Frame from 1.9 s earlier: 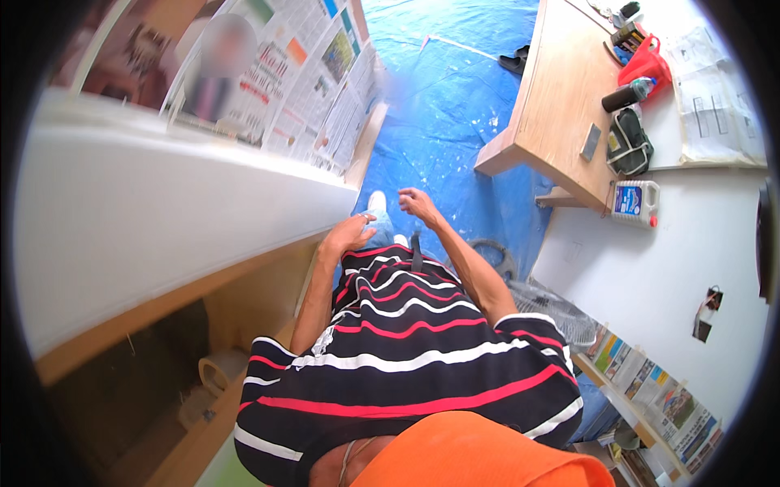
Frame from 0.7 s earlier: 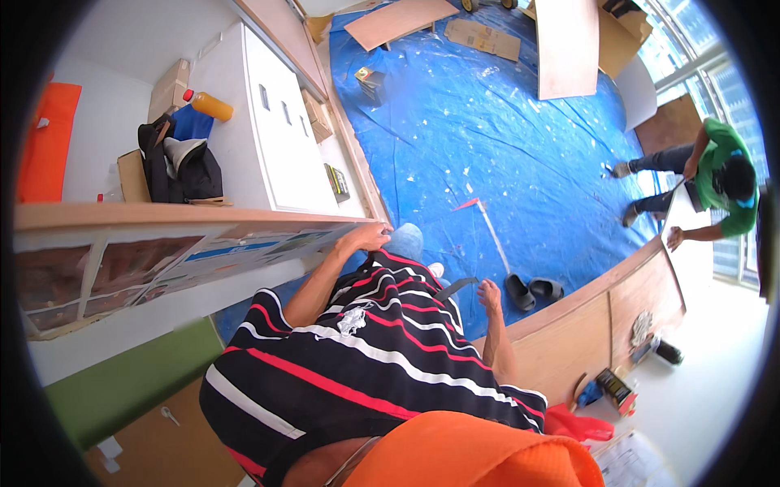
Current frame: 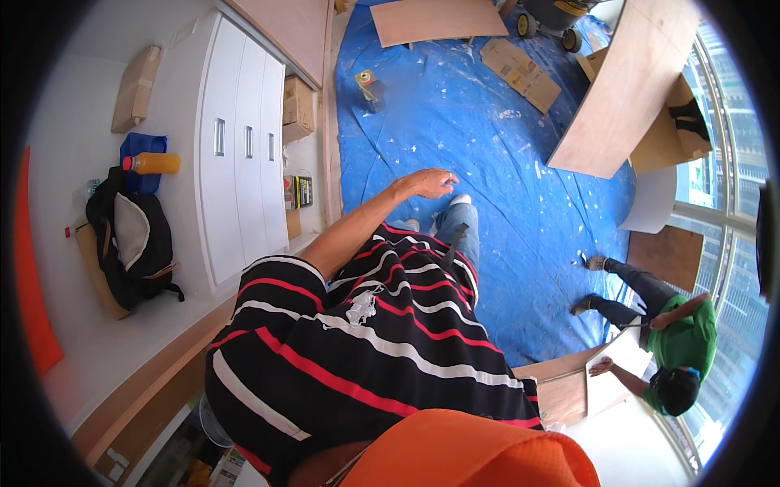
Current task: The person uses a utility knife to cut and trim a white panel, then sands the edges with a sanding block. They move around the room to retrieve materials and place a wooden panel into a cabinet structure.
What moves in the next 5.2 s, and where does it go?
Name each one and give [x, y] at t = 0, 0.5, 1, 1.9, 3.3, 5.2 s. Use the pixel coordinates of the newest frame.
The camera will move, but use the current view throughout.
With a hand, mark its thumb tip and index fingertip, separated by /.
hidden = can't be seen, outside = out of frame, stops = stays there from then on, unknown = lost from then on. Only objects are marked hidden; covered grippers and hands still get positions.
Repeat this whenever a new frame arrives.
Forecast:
wooden panel with a dark brown back: [436, 21] [436, 21] [436, 21] [429, 16] outside outside
left hand: [446, 188]/[451, 180] [384, 151]/[383, 152] [382, 72]/[383, 76] [385, 34]/[376, 45] outside outside
right hand: [461, 272]/[464, 268] [513, 110]/[512, 112] [452, 66]/[452, 69] [455, 41]/[454, 54] outside/[470, 1] outside

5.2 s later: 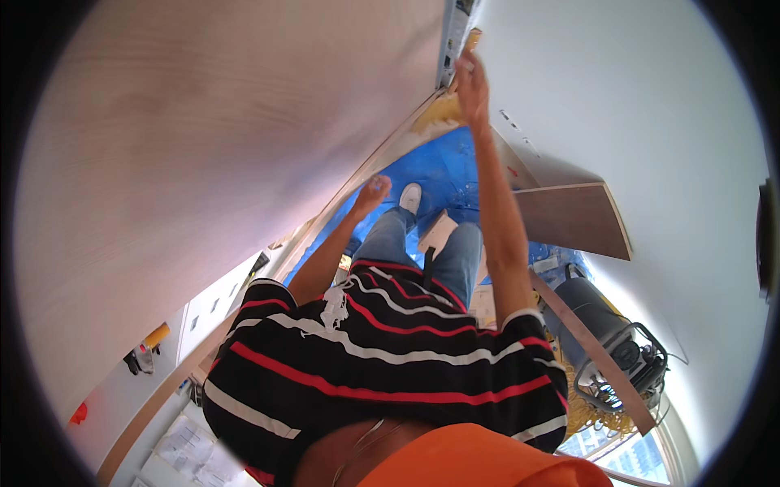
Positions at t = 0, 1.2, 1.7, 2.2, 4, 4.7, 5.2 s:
plywood sliding door with metal edge: [219, 134] [237, 120] [184, 169] stops
plywood sliding door with white back: hidden outside outside [372, 6] [215, 293] [313, 247] [313, 247]
left hand: [389, 189]/[387, 187] [388, 159]/[385, 161] [354, 179]/[350, 177] [335, 117]/[318, 119] [309, 166]/[303, 171] [402, 165]/[394, 166] [413, 179]/[410, 182]
right hand: [458, 71]/[465, 60] [428, 25]/[414, 11] outside [424, 7]/outside [282, 135]/[266, 139] [310, 147]/[310, 144] [282, 158]/[286, 157]

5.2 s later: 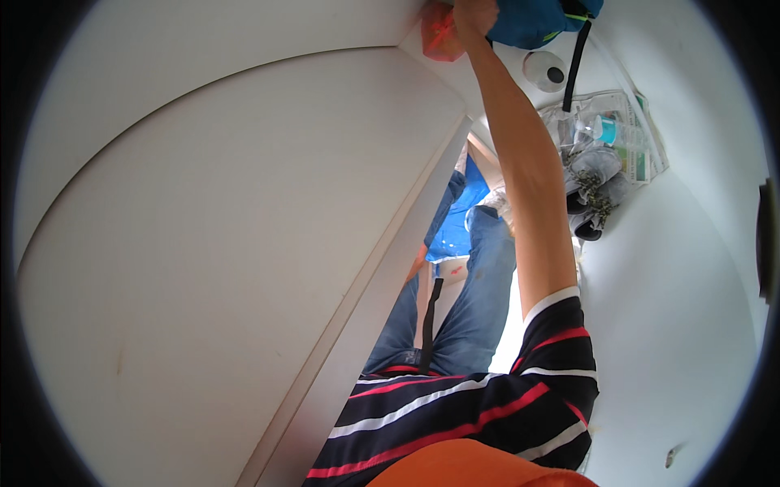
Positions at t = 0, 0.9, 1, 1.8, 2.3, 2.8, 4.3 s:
teal backpack: [534, 19] [547, 18] [545, 20] [537, 15] [532, 9] outside [542, 7]
left hand: [420, 243]/[417, 235] [480, 211]/[483, 204] [502, 180]/[504, 174] outside outside [559, 160]/[567, 146] [375, 420]/[379, 432]
right hand: outside outside outside outside [541, 8]/outside outside outside

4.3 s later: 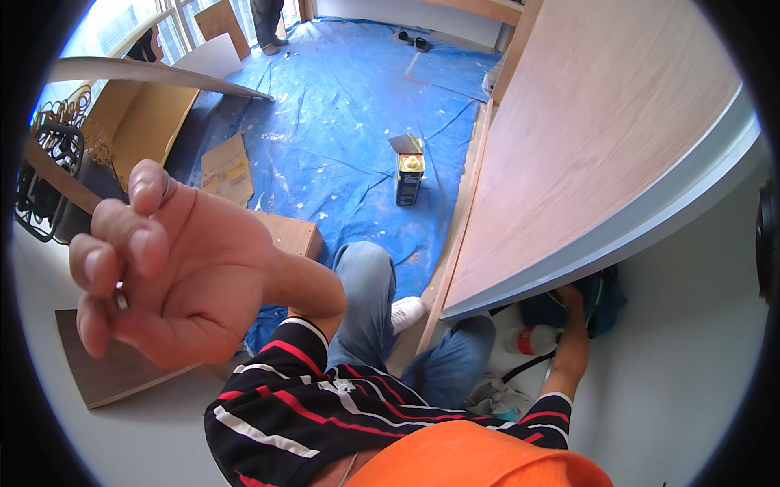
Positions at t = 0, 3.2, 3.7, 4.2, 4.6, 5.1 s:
right hand: [550, 287]/[551, 276] [596, 275]/[597, 280] [599, 275]/[600, 278] [592, 270]/[596, 268] [573, 313]/[582, 308] [429, 437]/[423, 438]

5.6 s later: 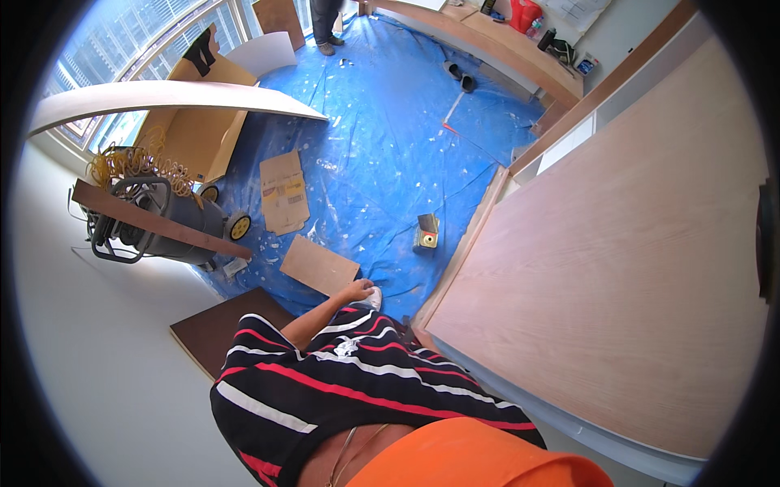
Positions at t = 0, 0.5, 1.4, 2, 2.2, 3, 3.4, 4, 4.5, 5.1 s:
left hand: [372, 292]/[371, 285] [348, 226]/[346, 222] [384, 23]/[385, 22] unknown
right hand: [410, 329]/[408, 327] [427, 256]/[418, 264] [452, 91]/[450, 96] outside unknown

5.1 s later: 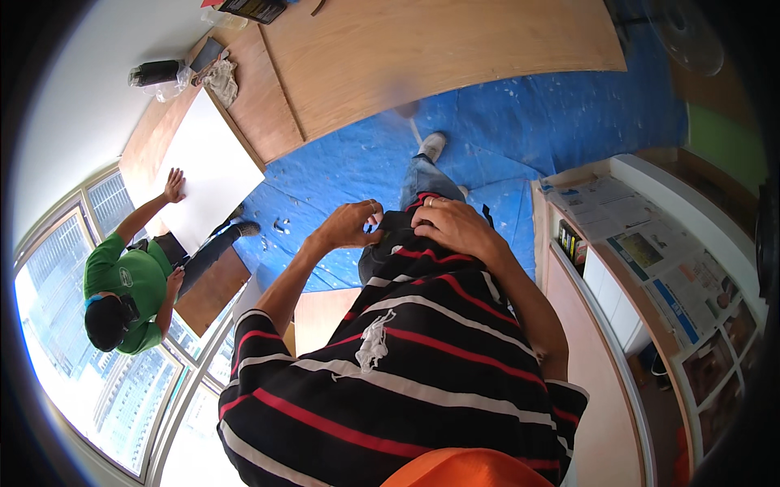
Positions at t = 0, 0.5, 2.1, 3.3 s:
left hand: [378, 235]/[377, 221] [399, 216]/[397, 210] [381, 211]/[391, 214] [396, 199]/[407, 200]
right hand: [417, 230]/[421, 223] [451, 247]/[454, 245] [406, 225]/[407, 217] [420, 211]/[422, 206]

